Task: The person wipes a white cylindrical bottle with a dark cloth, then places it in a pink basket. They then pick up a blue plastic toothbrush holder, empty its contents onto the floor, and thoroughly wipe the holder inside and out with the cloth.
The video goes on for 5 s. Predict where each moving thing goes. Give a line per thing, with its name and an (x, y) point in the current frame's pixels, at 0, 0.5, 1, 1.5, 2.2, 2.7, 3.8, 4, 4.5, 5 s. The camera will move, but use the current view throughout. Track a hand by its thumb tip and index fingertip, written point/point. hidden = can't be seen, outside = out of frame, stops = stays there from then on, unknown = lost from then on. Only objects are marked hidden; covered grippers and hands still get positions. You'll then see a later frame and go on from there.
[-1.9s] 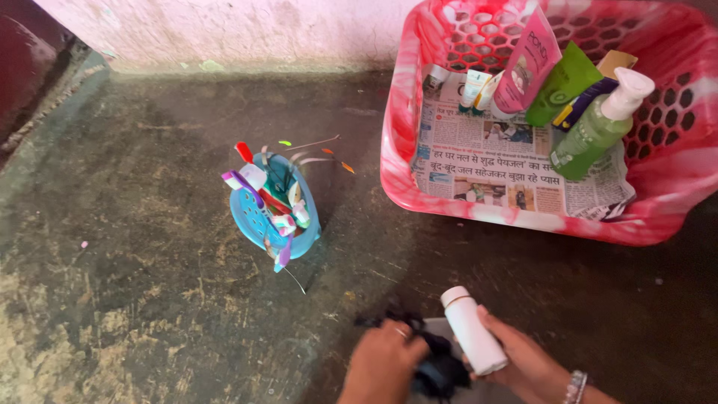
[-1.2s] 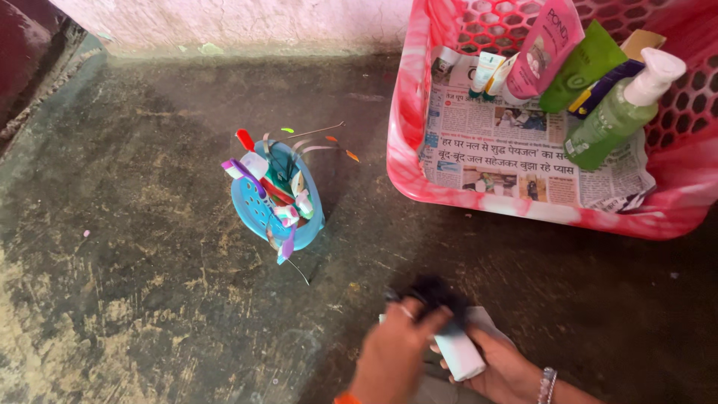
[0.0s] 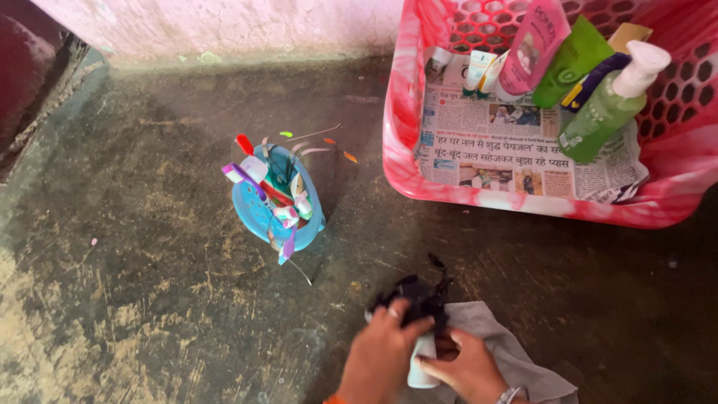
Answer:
white cylindrical bottle: (422, 359) (412, 351) (415, 352) (417, 353) (448, 339) hidden (428, 330) (429, 332) (426, 330) (429, 324)
dark cloth: (413, 301) (381, 309) (415, 318) (401, 301) (416, 331) (438, 315) (358, 312) (378, 341) (363, 324) (402, 335)
left hand: (411, 343)/(426, 326) (358, 324)/(370, 306) (431, 381)/(431, 364) (397, 348)/(409, 325) (437, 347)/(418, 317) (435, 352)/(447, 328) (373, 326)/(356, 293) (374, 313)/(367, 290) (354, 311)/(364, 301) (419, 362)/(431, 333)
right hand: (420, 361)/(427, 337) (412, 369)/(426, 338) (429, 391)/(426, 336) (411, 379)/(425, 338) (428, 359)/(419, 312) (430, 347)/(422, 335) (426, 349)/(415, 320) (428, 348)/(414, 320) (424, 350)/(415, 322) (439, 344)/(414, 317)

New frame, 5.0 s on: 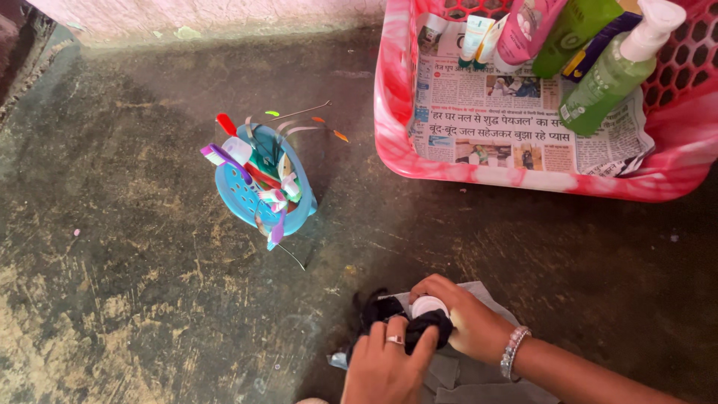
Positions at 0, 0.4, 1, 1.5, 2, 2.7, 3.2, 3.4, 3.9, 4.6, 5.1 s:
white cylindrical bottle: (430, 310) (427, 309) (433, 328) (431, 330) (439, 325) (436, 311) (444, 328) (437, 323) (439, 328) (438, 292) (441, 287)
dark cloth: (402, 323) (394, 317) (390, 311) (382, 306) (403, 307) (405, 305) (407, 312) (406, 305) (378, 320) (389, 301) (392, 289)
left hand: (420, 350)/(432, 321) (414, 345)/(424, 319) (413, 341)/(418, 321) (392, 337)/(399, 317) (416, 350)/(427, 316) (400, 326)/(405, 294) (420, 360)/(414, 315) (423, 342)/(414, 298) (420, 337)/(416, 296) (398, 340)/(386, 307) (408, 337)/(405, 308)
right hand: (440, 330)/(414, 303) (439, 333)/(420, 305) (433, 336)/(422, 307) (428, 327)/(415, 295) (437, 361)/(429, 294) (432, 333)/(438, 293) (452, 353)/(469, 327) (441, 346)/(447, 306) (452, 352)/(448, 326) (465, 295)/(458, 311) (461, 289)/(459, 308)

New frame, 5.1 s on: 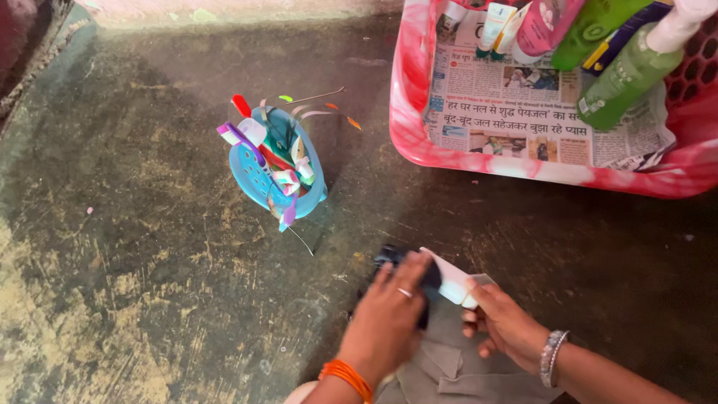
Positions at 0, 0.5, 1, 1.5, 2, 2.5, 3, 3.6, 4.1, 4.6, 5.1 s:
white cylindrical bottle: (450, 279) (448, 287) (439, 295) (415, 286) (415, 283) (430, 295) (442, 288) (426, 302) (440, 308) (435, 273) (431, 303)
dark cloth: (402, 278) (395, 268) (413, 289) (395, 328) (403, 325) (401, 330) (410, 318) (402, 345) (400, 281) (402, 273) (407, 323)
left hand: (416, 326)/(414, 298) (439, 336)/(411, 283) (414, 322)/(412, 302) (393, 280)/(380, 268) (373, 247)/(391, 264) (380, 249)/(385, 281) (384, 240)/(390, 263) (365, 263)/(382, 293) (407, 292)/(392, 284) (424, 255)/(403, 246) (436, 280)/(430, 280)
right hand: (470, 282)/(467, 300) (464, 314)/(473, 288) (441, 316)/(438, 271) (431, 300)/(427, 269) (432, 312)/(420, 267) (450, 322)/(442, 276) (452, 299)/(462, 279) (436, 326)/(447, 287) (456, 277)/(457, 325) (452, 281)/(430, 303) (455, 315)/(433, 292)

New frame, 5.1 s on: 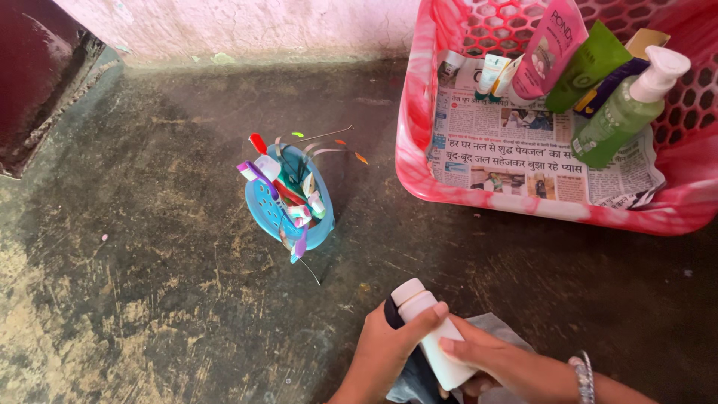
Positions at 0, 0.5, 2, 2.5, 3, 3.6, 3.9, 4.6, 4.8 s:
white cylindrical bottle: (434, 333) (432, 312) (443, 331) (448, 255) (563, 164) (550, 135) (549, 132) stops
dark cloth: (411, 353) (410, 329) (436, 347) (413, 323) (411, 313) (413, 313) (397, 322) (363, 322) (368, 336)
blue plastic toothbrush holder: (289, 203) (289, 203) (289, 203) (289, 203) (289, 203) (289, 203) (289, 203) (296, 239) (329, 279)
bunch of toothbrushes, toothpaste and tongue cleaners: (288, 189) (288, 189) (288, 189) (288, 189) (288, 189) (288, 189) (288, 189) (295, 232) (334, 290)
left hand: (438, 311)/(433, 311) (447, 325)/(406, 312) (431, 354)/(418, 298) (401, 296)/(399, 291) (405, 300)/(402, 288) (407, 302)/(405, 293) (369, 269)/(379, 292) (305, 280)/(308, 271) (303, 324)/(308, 305)
right hand: (458, 346)/(436, 322) (439, 353)/(455, 316) (448, 311)/(443, 287) (474, 279)/(478, 242) (587, 184)/(567, 155) (573, 139)/(555, 124) (561, 147)/(549, 121) (504, 197)/(492, 160) (472, 234)/(459, 199)

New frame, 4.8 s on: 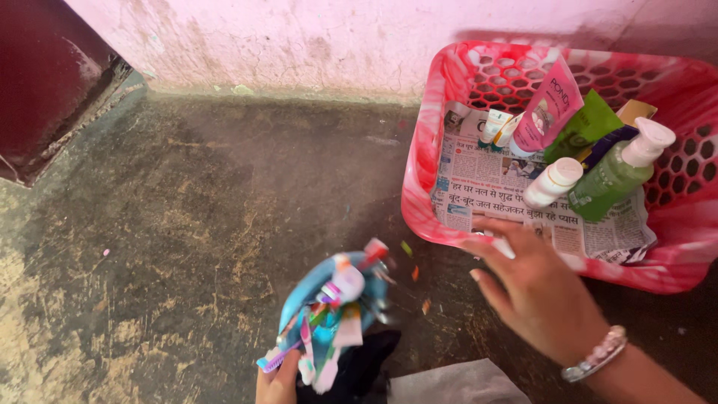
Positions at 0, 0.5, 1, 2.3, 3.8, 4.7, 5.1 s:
dark cloth: (361, 364) (357, 376) (345, 400) (278, 325) (381, 345) (313, 329) (372, 325)
blue plastic toothbrush holder: (331, 303) (358, 299) (382, 301) (404, 273) (424, 340) (349, 339) (340, 278)
bunch of toothbrushes, toothpaste and tongue cleaners: (334, 314) (355, 313) (378, 364) (375, 307) stops
left hand: (299, 345)/(304, 326) (321, 331)/(331, 327) (344, 350)/(340, 326) (258, 267)/(246, 267) (450, 373)/(454, 335) (381, 353)/(383, 327) (372, 332)/(363, 324)
right hand: (475, 275)/(465, 241) (444, 320)/(434, 271) (466, 318)/(452, 272) (418, 300)/(425, 245) (457, 334)/(430, 339) (381, 318)/(348, 343) (371, 258)/(358, 281)

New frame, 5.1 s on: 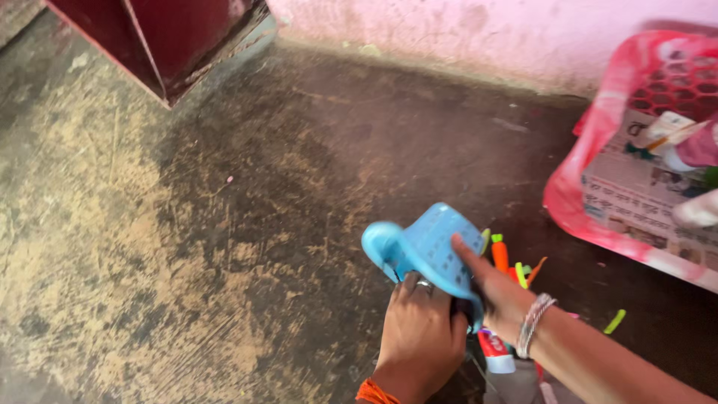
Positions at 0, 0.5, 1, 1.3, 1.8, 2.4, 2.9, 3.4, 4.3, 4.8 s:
dark cloth: (460, 306) (369, 275) (370, 267) (371, 292) (386, 296) (374, 289) (350, 249) (322, 255) (374, 269) (386, 279)
blue plastic toothbrush holder: (432, 256) (390, 287) (375, 281) (374, 278) (384, 286) (386, 270) (385, 282) (366, 304) (380, 299) (370, 292)
left hand: (460, 312)/(450, 303) (398, 300)/(401, 303) (403, 288)/(398, 277) (387, 322)/(389, 295) (390, 307)/(394, 296) (387, 308)/(386, 282) (358, 281)/(334, 233) (318, 272)/(302, 246) (365, 284)/(370, 262) (375, 313)/(392, 280)
right hand: (457, 244)/(435, 264) (420, 285)/(404, 303) (400, 306)/(364, 245) (394, 305)/(380, 243) (405, 314)/(388, 263) (398, 291)/(404, 245) (388, 311)/(389, 249) (369, 329)/(366, 264) (374, 323)/(379, 266) (395, 331)/(392, 312)

